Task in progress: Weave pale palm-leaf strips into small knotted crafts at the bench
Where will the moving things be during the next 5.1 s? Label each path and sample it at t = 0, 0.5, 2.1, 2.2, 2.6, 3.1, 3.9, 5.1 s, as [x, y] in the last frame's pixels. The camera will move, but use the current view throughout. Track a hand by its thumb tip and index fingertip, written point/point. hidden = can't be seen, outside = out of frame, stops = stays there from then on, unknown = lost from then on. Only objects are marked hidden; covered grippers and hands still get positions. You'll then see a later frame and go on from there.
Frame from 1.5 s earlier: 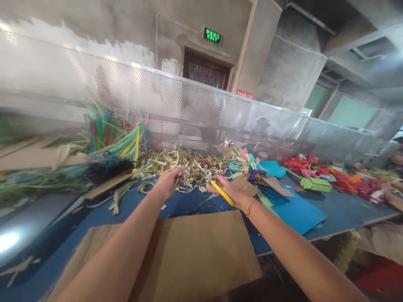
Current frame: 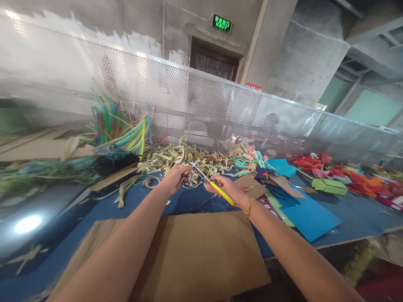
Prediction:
scissors with yellow and red handles: [213, 185] [218, 181] [219, 178] [219, 178] [222, 181] [226, 191] [211, 184] hidden
right hand: [206, 187]/[208, 186] [212, 178]/[211, 183] [222, 183]/[222, 172] [222, 183]/[222, 172] [220, 183]/[221, 176] [218, 195]/[222, 191] [208, 187]/[216, 178] unknown

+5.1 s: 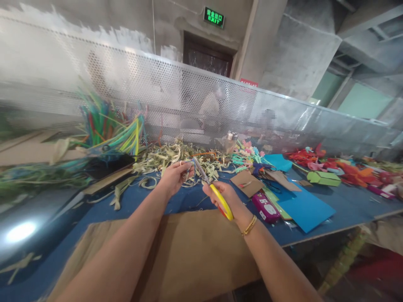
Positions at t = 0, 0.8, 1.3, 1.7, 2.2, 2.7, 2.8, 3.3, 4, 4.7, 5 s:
scissors with yellow and red handles: hidden [213, 193] [213, 193] [214, 194] [214, 195] [214, 193] [218, 189] [210, 169] [214, 165] [210, 169] [199, 167]

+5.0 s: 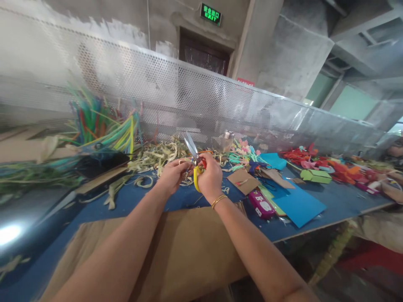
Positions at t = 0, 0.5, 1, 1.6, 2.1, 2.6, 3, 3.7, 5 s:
scissors with yellow and red handles: [196, 165] [212, 167] [208, 179] [202, 196] [202, 196] [202, 196] [203, 197] [217, 166] [215, 191]
right hand: [199, 169]/[200, 159] [202, 167]/[209, 160] unknown

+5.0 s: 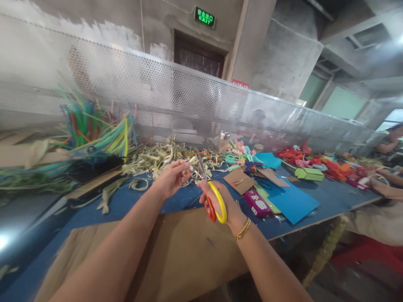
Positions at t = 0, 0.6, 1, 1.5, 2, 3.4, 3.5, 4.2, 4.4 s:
scissors with yellow and red handles: [211, 191] [211, 191] [212, 191] [220, 211] [216, 207] [217, 173] [211, 177] [213, 194] [213, 194]
small woven pale palm-leaf craft: [189, 165] [190, 164] [190, 164] [186, 171] [188, 175] [190, 165] stops
left hand: [191, 166]/[185, 165] [192, 167]/[186, 166] [192, 167]/[185, 166] [191, 169]/[184, 169] [195, 172]/[187, 175] [192, 169]/[189, 169] [191, 167]/[187, 167] stops
right hand: [203, 181]/[199, 191] [203, 180]/[204, 194] [204, 182]/[207, 195] [209, 217]/[214, 203] [207, 210]/[217, 203] [212, 177]/[218, 169] [209, 178]/[216, 171] [197, 161]/[195, 163] [186, 168]/[187, 165]

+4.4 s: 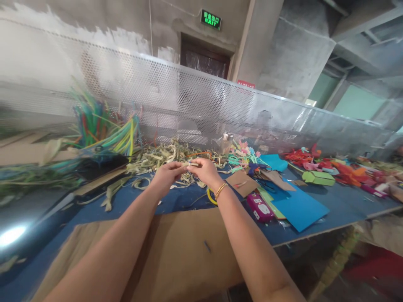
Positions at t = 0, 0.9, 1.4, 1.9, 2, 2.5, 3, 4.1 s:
right hand: [186, 168]/[187, 165] [188, 166]/[190, 167] [188, 167]/[192, 164] [191, 166]/[192, 167] [191, 166]/[191, 168] [190, 166]/[191, 169] [187, 171]/[187, 174] [182, 174]/[183, 178]

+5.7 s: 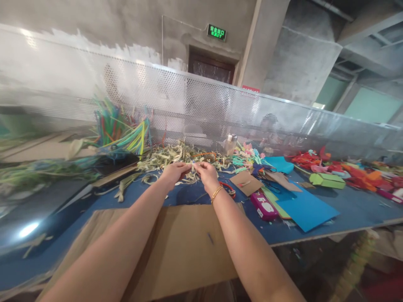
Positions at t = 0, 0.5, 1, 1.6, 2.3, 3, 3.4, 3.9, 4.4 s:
left hand: [194, 166]/[190, 169] [194, 163]/[191, 166] [199, 173]/[195, 170] [193, 168]/[188, 166] [193, 170]/[188, 168] [192, 172]/[188, 171] [192, 173]/[188, 176] [195, 171]/[191, 172] [194, 175]/[190, 177]
right hand: [194, 165]/[195, 166] [197, 164]/[197, 164] [200, 162]/[201, 164] [191, 171]/[191, 172] [195, 168]/[195, 170] [193, 172]/[193, 175] [194, 172]/[194, 176] [194, 172]/[194, 176] [192, 172]/[192, 173]

